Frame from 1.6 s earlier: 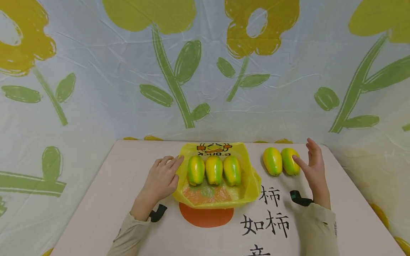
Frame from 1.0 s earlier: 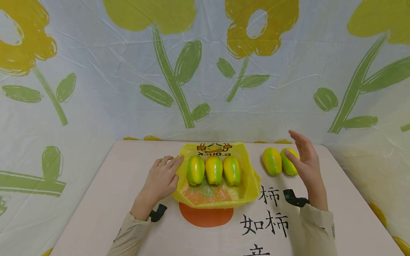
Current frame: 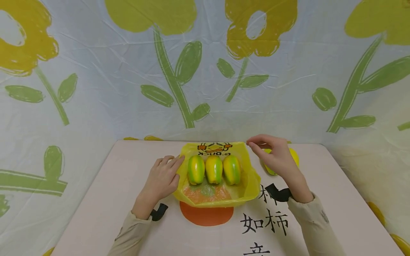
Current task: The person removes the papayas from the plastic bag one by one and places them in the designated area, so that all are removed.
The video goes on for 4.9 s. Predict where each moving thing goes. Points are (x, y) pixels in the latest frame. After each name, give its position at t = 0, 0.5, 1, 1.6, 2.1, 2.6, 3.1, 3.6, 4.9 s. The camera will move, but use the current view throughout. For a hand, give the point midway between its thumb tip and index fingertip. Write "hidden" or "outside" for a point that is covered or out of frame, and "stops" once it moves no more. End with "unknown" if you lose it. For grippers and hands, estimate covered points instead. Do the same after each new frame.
yellow-green papaya: (232, 170) (232, 170) (232, 170) (231, 174) (230, 178) (230, 176) (228, 176) (232, 174) (280, 153)
right hand: (250, 145) (225, 148) (223, 159) (228, 175) (227, 180) (227, 178) (226, 175) (233, 174) (288, 158)

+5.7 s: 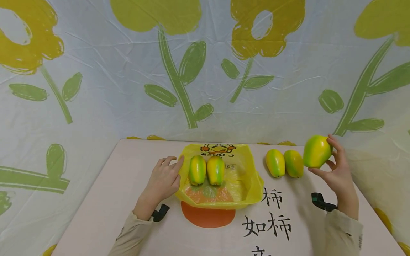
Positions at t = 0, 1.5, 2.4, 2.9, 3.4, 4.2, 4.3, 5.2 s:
yellow-green papaya: (317, 151) (315, 172) (315, 170) (316, 167) (314, 165) stops
right hand: (322, 156) (318, 174) (319, 170) (322, 169) stops

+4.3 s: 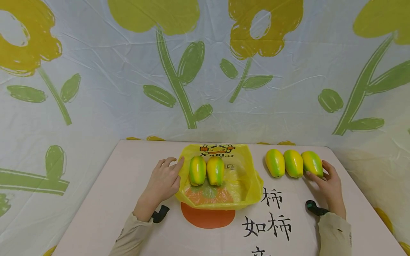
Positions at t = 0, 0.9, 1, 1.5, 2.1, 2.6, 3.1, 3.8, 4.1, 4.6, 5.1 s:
right hand: (318, 166) (321, 166) (321, 166) (320, 165) (320, 165) (325, 163) (325, 156) (307, 147) (296, 145) (276, 146) (253, 152)

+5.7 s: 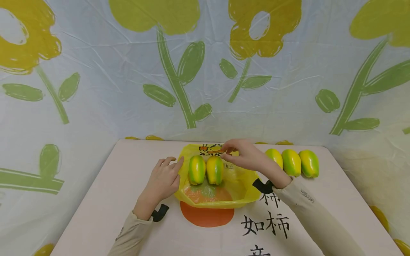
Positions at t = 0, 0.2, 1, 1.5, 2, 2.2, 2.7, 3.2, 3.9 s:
yellow-green papaya: (215, 171) (215, 171) (213, 170) (212, 179) (212, 180) (213, 179) (217, 178) (224, 178) (260, 171)
right hand: (221, 156) (213, 161) (212, 170) (209, 181) (211, 181) (212, 181) (216, 180) (226, 180) (267, 176)

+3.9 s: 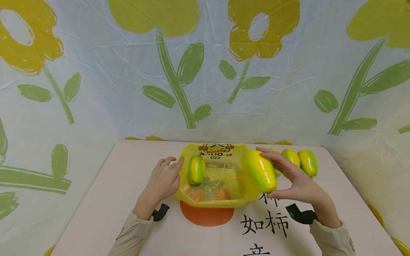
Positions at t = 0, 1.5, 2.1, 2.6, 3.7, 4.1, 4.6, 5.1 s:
yellow-green papaya: (259, 171) (285, 194) (284, 197) (284, 197) (281, 191) stops
right hand: (267, 176) (289, 198) (287, 200) (288, 200) (288, 192) stops

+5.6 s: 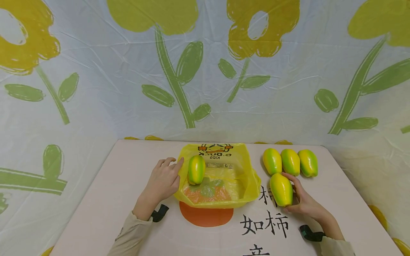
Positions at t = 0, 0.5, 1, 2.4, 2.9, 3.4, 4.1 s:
right hand: (284, 193) (285, 193) (285, 192) (268, 155) (234, 150) (206, 155) (196, 165)

